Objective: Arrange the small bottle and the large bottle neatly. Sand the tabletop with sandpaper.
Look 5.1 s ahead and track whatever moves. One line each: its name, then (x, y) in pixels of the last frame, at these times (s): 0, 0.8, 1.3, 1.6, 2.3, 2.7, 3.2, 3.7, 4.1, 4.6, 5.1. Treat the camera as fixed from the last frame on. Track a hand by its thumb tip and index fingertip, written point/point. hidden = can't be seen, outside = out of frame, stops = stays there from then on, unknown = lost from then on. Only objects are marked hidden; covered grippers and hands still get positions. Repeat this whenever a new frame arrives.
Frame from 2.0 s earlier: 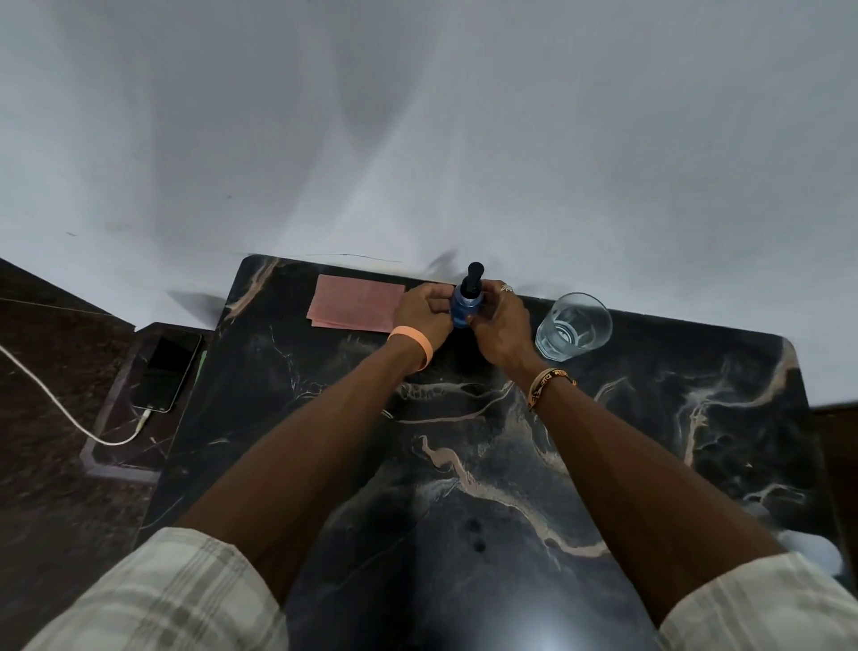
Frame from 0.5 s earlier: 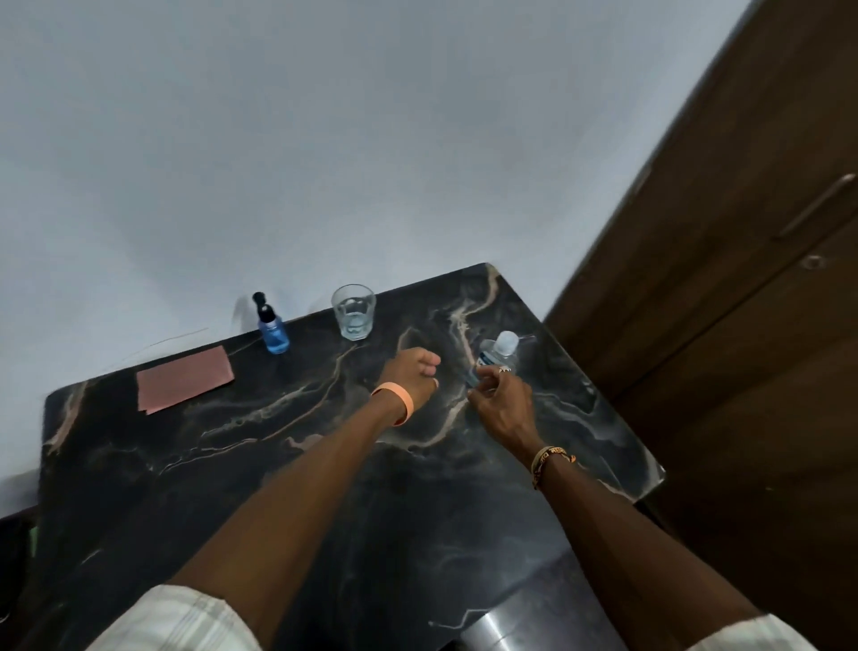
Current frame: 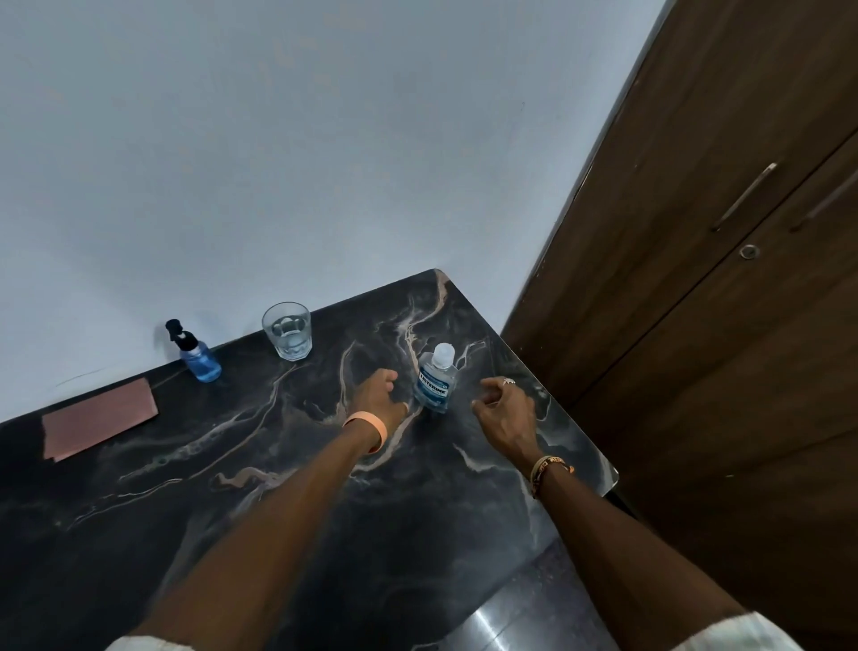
large mouthwash bottle with white cap: (436, 380) (437, 380) (439, 377) (438, 377) (409, 328) (382, 286) (371, 281) (374, 287) stops
left hand: (405, 407)/(394, 377) (422, 409)/(416, 374) (429, 408)/(424, 375) (429, 410)/(423, 377) (403, 361)/(398, 332) (388, 315)/(376, 293) (375, 311)/(364, 288) (377, 315)/(366, 290) (375, 320)/(360, 296) (369, 338)/(362, 321) (251, 414)/(246, 397)
right hand: (475, 403)/(482, 382) (442, 408)/(443, 381) (444, 406)/(443, 378) (441, 407)/(442, 379) (406, 350)/(409, 336) (380, 306)/(383, 297) (371, 299)/(374, 290) (372, 304)/(377, 292) (376, 313)/(392, 287) (402, 298)/(412, 309) (278, 373)/(315, 398)

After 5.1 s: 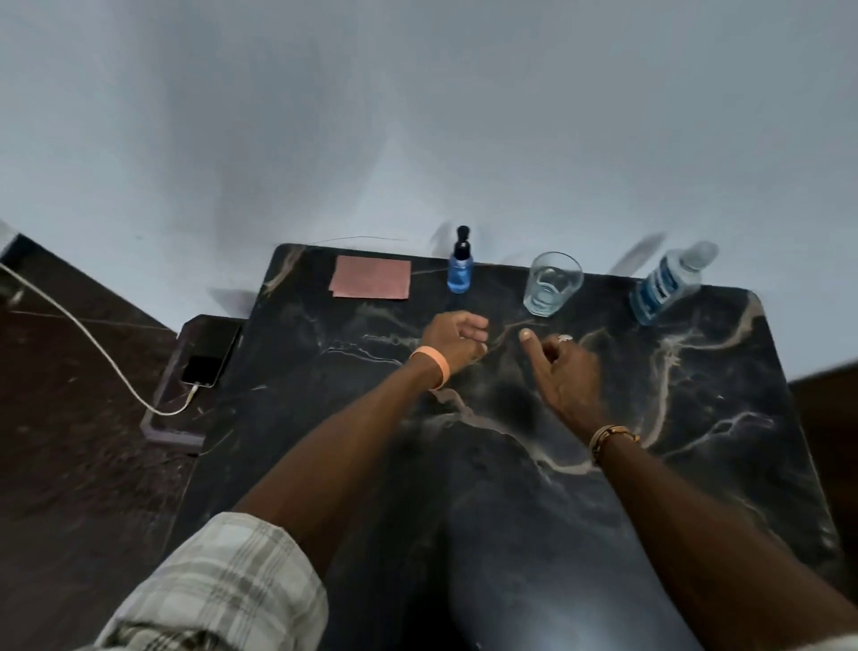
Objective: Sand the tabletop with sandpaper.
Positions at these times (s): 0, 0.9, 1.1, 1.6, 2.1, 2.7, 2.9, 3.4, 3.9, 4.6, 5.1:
folded pink sandpaper: (371, 278) (370, 275) (367, 278) (375, 294) (500, 411) (503, 456) (490, 466) (527, 464) (594, 439) (692, 475) (756, 479)
left hand: (481, 351)/(483, 331) (342, 288)/(333, 270) (346, 283)/(329, 276) (347, 308)/(354, 293) (461, 428)/(463, 407) (438, 496)/(456, 461) (425, 499)/(449, 460) (471, 496)/(496, 459) (538, 483)/(552, 445) (662, 513)/(680, 477) (734, 525)/(755, 483)
right hand: (528, 330)/(549, 375) (352, 300)/(347, 293) (354, 306)/(345, 286) (388, 289)/(412, 292) (501, 435)/(516, 431) (477, 488)/(480, 452) (448, 492)/(459, 458) (503, 502)/(503, 463) (583, 470)/(573, 436) (674, 525)/(679, 481) (741, 524)/(744, 483)

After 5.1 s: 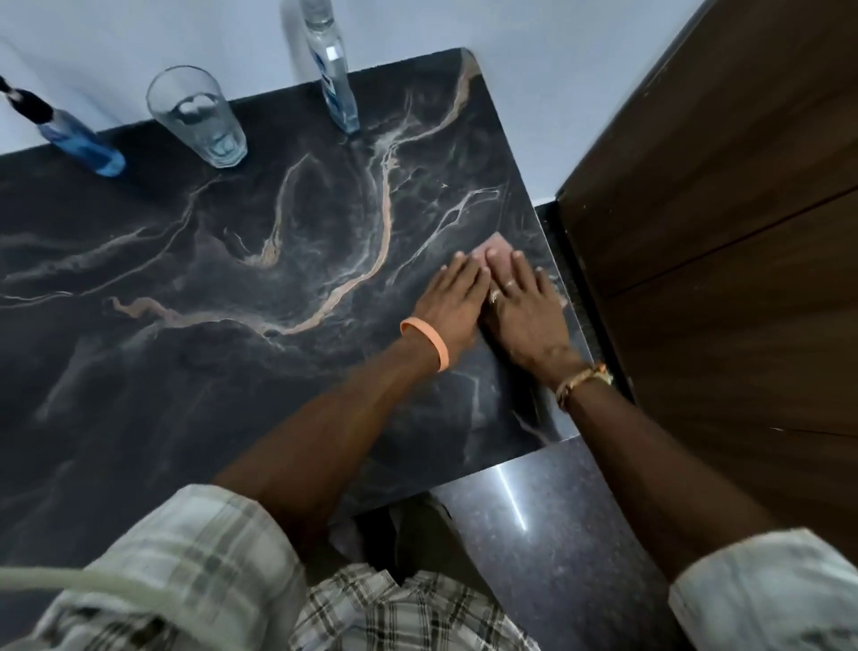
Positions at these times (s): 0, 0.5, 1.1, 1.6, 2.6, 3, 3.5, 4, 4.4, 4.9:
folded pink sandpaper: (497, 259) (510, 280) (360, 275) (244, 364) (177, 373) (156, 342) (86, 355) outside outside outside
left hand: (471, 311)/(483, 263) (479, 320)/(489, 297) (342, 344)/(352, 331) (250, 429)/(262, 418) (204, 432)/(198, 406) (174, 391)/(174, 355) (78, 404)/(77, 365) outside outside outside
right hand: (488, 307)/(488, 267) (490, 326)/(503, 283) (370, 323)/(358, 282) (289, 415)/(260, 375) (231, 405)/(203, 371) (189, 402)/(179, 349) (107, 423)/(92, 363) outside outside outside

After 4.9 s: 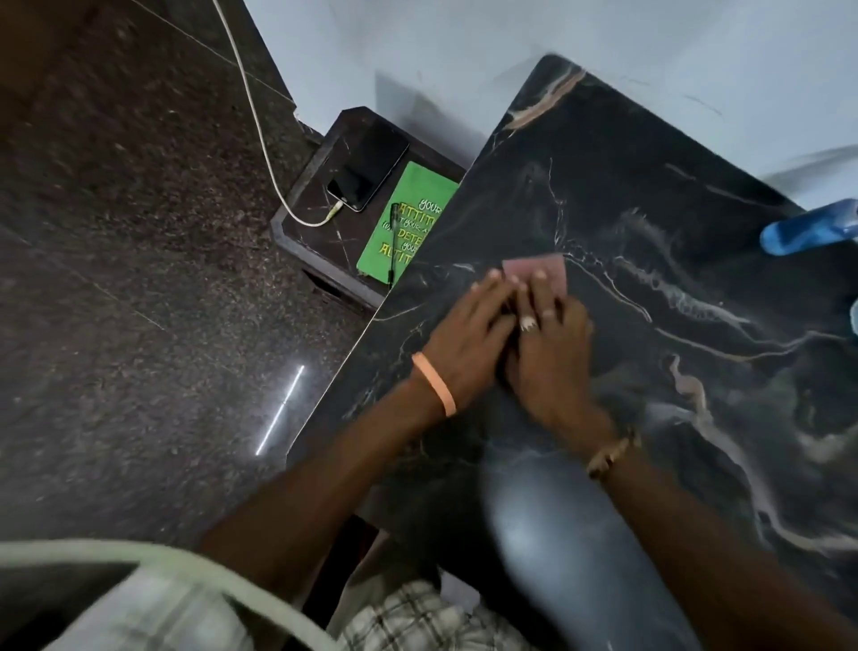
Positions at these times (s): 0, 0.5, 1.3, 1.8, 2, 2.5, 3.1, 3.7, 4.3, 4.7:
folded pink sandpaper: (536, 278) (505, 381) (677, 546) (802, 626) (761, 616) (716, 530) (546, 319) (652, 371) (711, 404) (807, 573)
left hand: (499, 334)/(506, 316) (484, 457)/(483, 421) (678, 637)/(679, 593) outside/(783, 644) outside/(730, 644) (717, 631)/(674, 536) (523, 396)/(508, 344) (607, 428)/(604, 362) (703, 486)/(691, 417) outside/(769, 582)
right hand: (515, 336)/(527, 285) (506, 452)/(497, 391) (661, 609)/(660, 555) outside/(791, 622) outside/(739, 598) (663, 594)/(695, 547) (546, 366)/(522, 341) (612, 410)/(619, 368) (692, 456)/(689, 414) (762, 618)/(780, 577)

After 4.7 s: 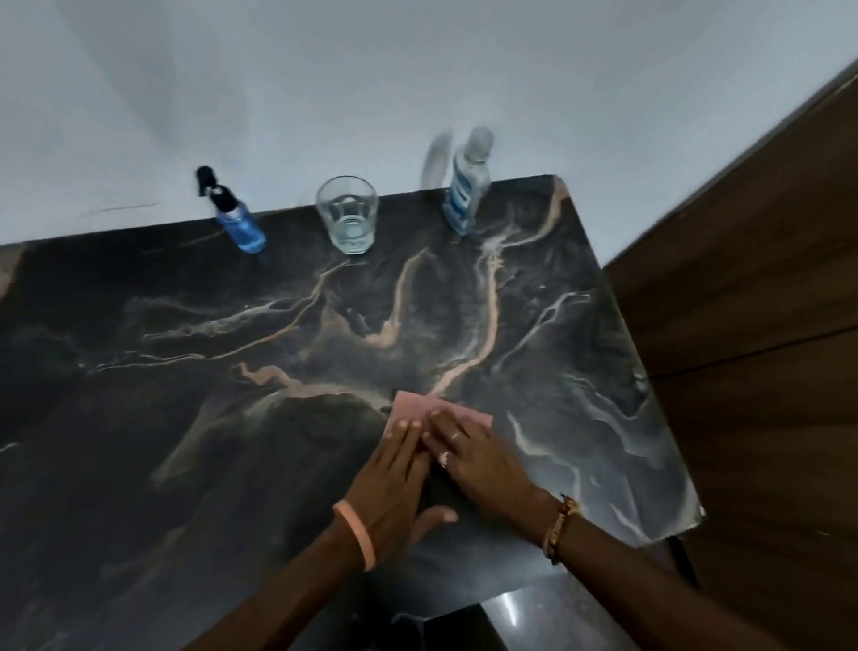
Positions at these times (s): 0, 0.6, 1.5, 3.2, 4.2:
folded pink sandpaper: (438, 416) (506, 421) (302, 426) hidden (625, 390)
left hand: (454, 505)/(430, 444) (536, 514)/(509, 442) (346, 490)/(310, 464) unknown
right hand: (449, 471)/(436, 434) (513, 462)/(512, 438) (327, 455)/(293, 444) unknown

